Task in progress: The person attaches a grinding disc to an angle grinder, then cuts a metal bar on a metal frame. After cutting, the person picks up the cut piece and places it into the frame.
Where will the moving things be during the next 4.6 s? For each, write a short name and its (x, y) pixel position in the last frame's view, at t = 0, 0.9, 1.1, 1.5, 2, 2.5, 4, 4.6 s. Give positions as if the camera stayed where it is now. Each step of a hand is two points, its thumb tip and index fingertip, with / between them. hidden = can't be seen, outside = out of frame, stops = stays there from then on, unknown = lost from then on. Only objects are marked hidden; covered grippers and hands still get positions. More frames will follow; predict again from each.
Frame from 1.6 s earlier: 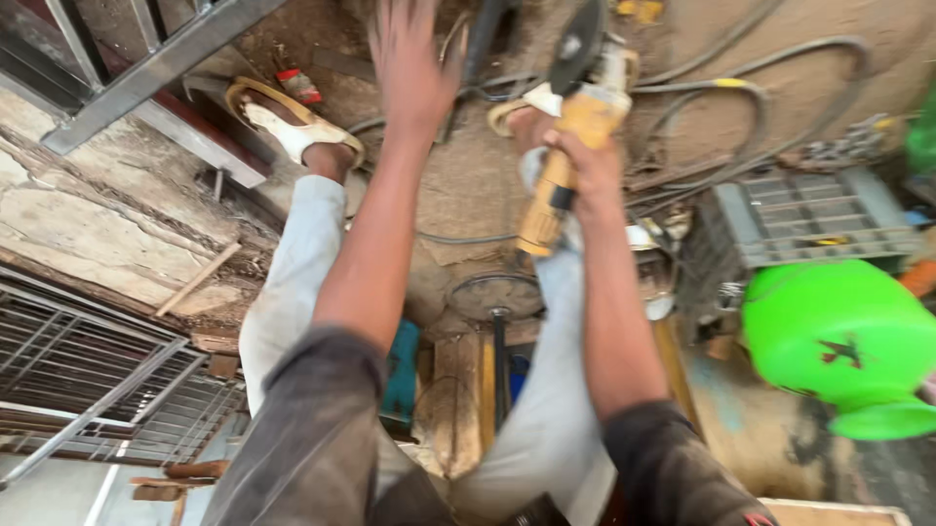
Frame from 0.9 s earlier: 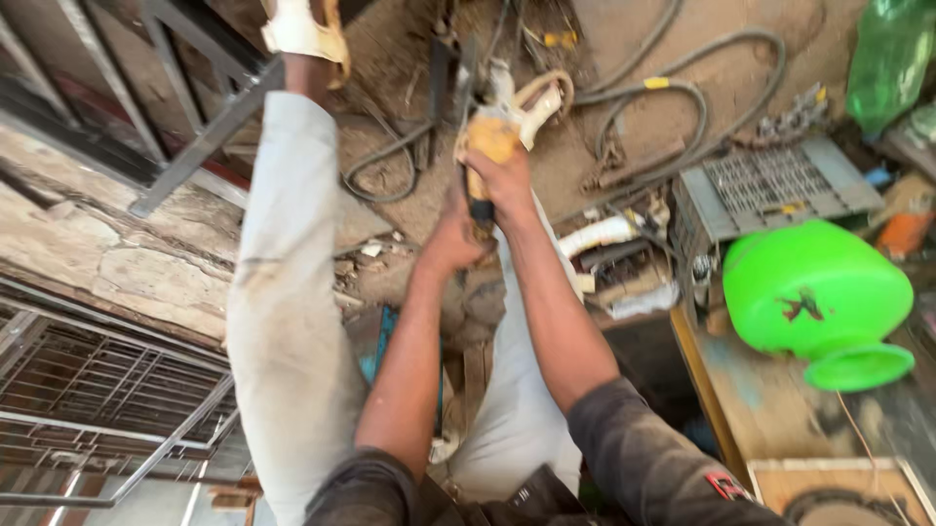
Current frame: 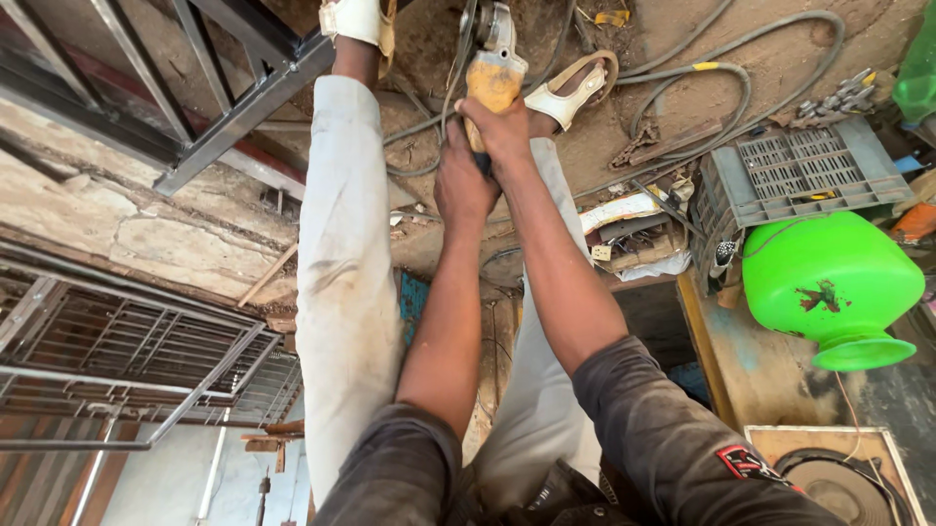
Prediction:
yellow angle grinder: (493, 82) (466, 49) (466, 49) (465, 44) (463, 47) stops
left hand: (499, 164)/(458, 120) (470, 126)/(430, 78) (470, 128)/(428, 75) (467, 128)/(428, 72) (459, 126)/(425, 77) stops
right hand: (465, 107)/(476, 91) (434, 66)/(458, 60) (434, 66)/(454, 59) (432, 64)/(461, 61) (431, 62)/(448, 54) stops

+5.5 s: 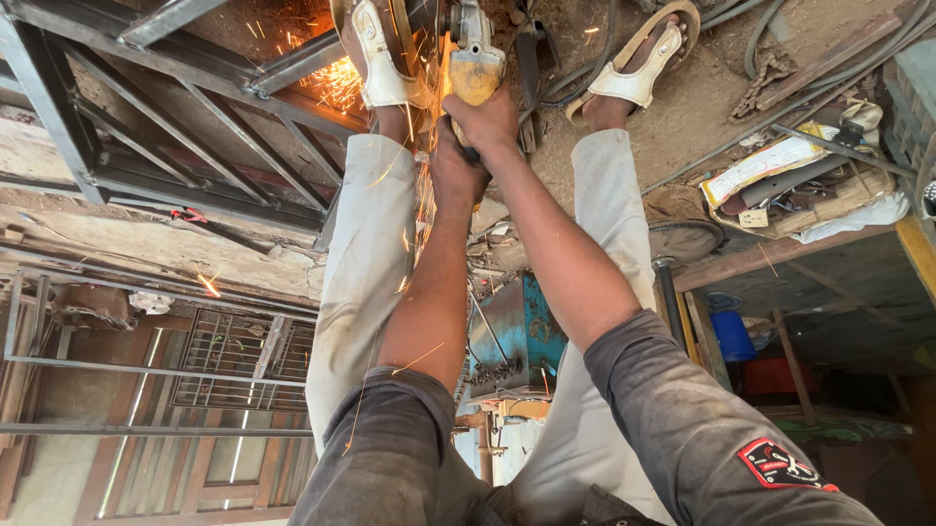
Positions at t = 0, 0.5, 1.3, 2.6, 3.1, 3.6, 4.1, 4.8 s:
yellow angle grinder: (475, 73) (477, 65) (481, 48) (478, 73) stops
left hand: (493, 147)/(452, 115) (497, 142)/(450, 108) (500, 129)/(454, 102) (495, 143)/(454, 118) stops
right hand: (450, 99)/(480, 82) (451, 92)/(485, 76) (454, 75)/(487, 54) (450, 96)/(472, 85) (450, 96)/(477, 84) stops

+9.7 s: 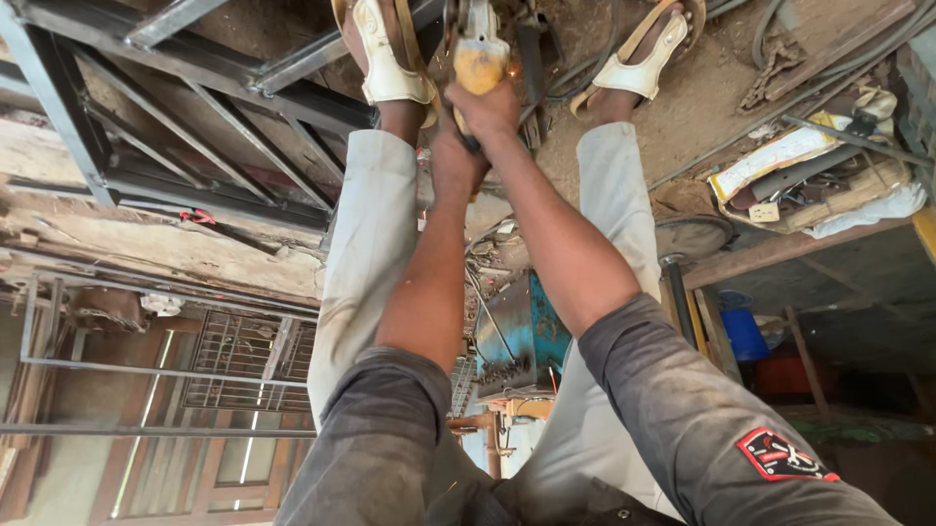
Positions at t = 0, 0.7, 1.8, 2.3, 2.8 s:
yellow angle grinder: (480, 64) (612, 148) outside outside outside
left hand: (493, 143)/(451, 114) (615, 246)/(572, 185) (634, 138)/(607, 107) unknown
right hand: (451, 95)/(469, 86) (603, 164)/(595, 146) outside outside outside

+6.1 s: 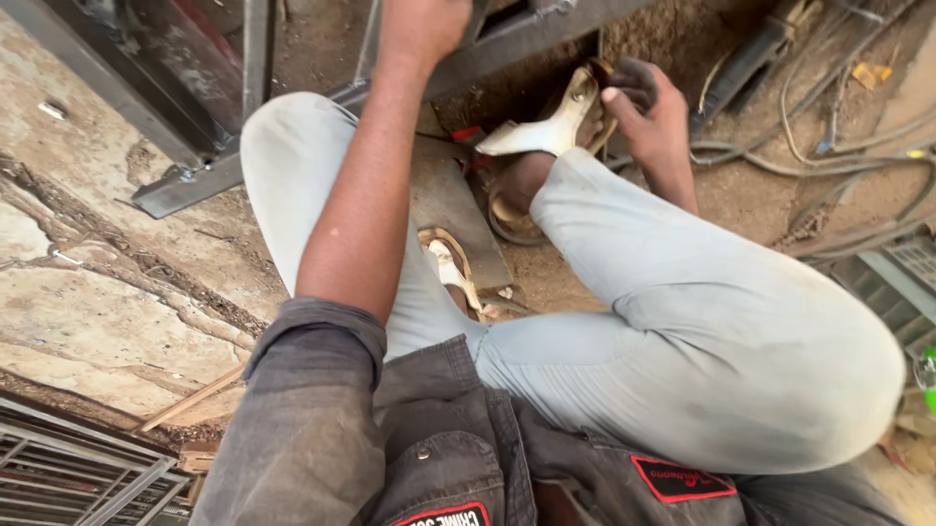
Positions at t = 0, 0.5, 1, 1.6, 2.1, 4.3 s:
black welding electrode holder: (760, 51) (762, 62) (761, 59) (803, 101) (774, 80) (706, 90)
short square steel tube piece: hidden hidden (481, 11) outside hidden (478, 3)
right hand: (614, 90)/(625, 60) (715, 94)/(767, 102) (719, 91)/(739, 94) (749, 108)/(768, 110) (721, 99)/(735, 102) (680, 120)/(704, 119)

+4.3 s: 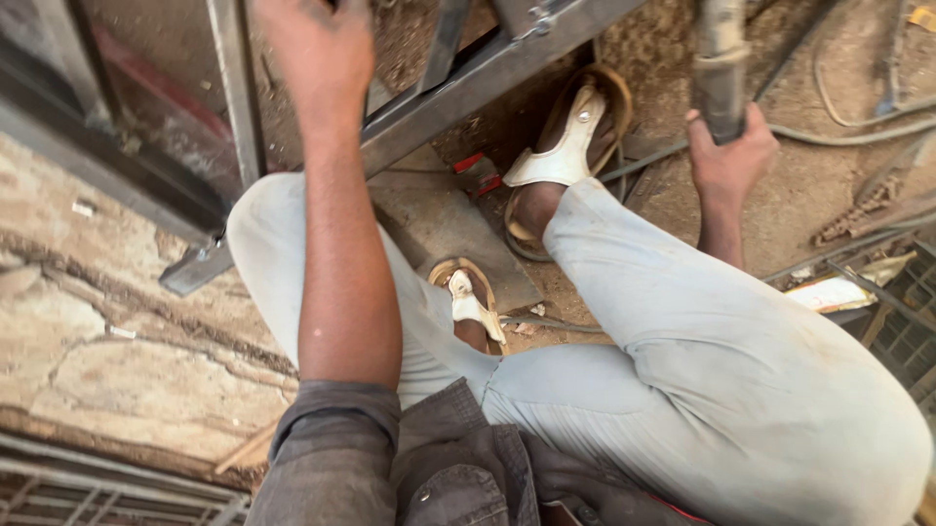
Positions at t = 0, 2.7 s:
short square steel tube piece: (446, 41) (520, 13)
left hand: outside (525, 56)/(486, 38)
right hand: (695, 114)/(723, 109) outside

